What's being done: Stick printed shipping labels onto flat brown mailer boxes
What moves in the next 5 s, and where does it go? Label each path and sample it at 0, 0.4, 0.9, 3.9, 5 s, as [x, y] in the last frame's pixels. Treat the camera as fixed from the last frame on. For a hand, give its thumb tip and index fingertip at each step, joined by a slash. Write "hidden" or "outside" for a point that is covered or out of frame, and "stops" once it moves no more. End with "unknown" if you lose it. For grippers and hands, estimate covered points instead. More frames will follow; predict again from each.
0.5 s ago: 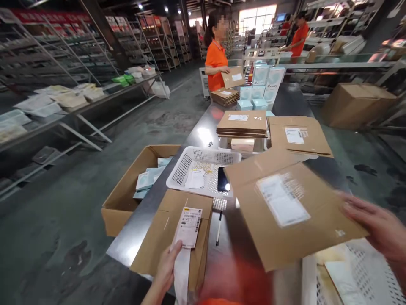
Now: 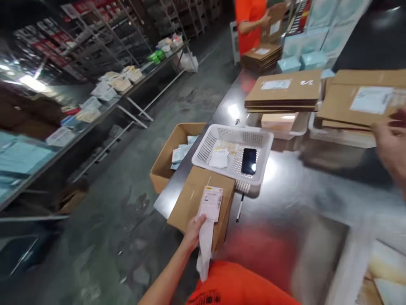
flat brown mailer box with label: [367, 99] [347, 90] stops
printed shipping label: [211, 203] [198, 240] [188, 225] [171, 196] outside
white label backing paper strip: [205, 248] [185, 273] [179, 258] [190, 206] hidden
left hand: [207, 216]/[209, 218] [191, 248]/[198, 228] [176, 232]/[180, 242] [171, 194]/[170, 184] outside
right hand: [326, 137]/[332, 124] [201, 223]/[210, 230] [194, 211]/[198, 211] [203, 196]/[202, 192] unknown

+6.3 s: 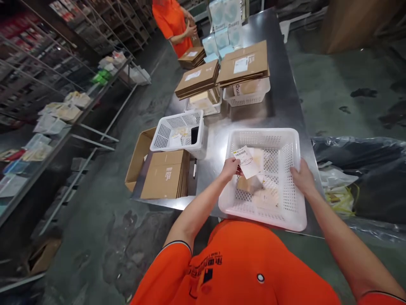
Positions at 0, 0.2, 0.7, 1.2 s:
printed shipping label: [246, 161] [244, 165] [202, 152] [177, 171]
white plastic basket with packets: [263, 176] [257, 175] [210, 138] [182, 161]
left hand: [240, 162]/[245, 163] [233, 165]/[228, 154] [186, 162]/[184, 159] [161, 184]/[157, 182]
right hand: [291, 167]/[293, 158] [287, 166]/[288, 159] [283, 136]/[281, 123] [275, 170]/[282, 161]

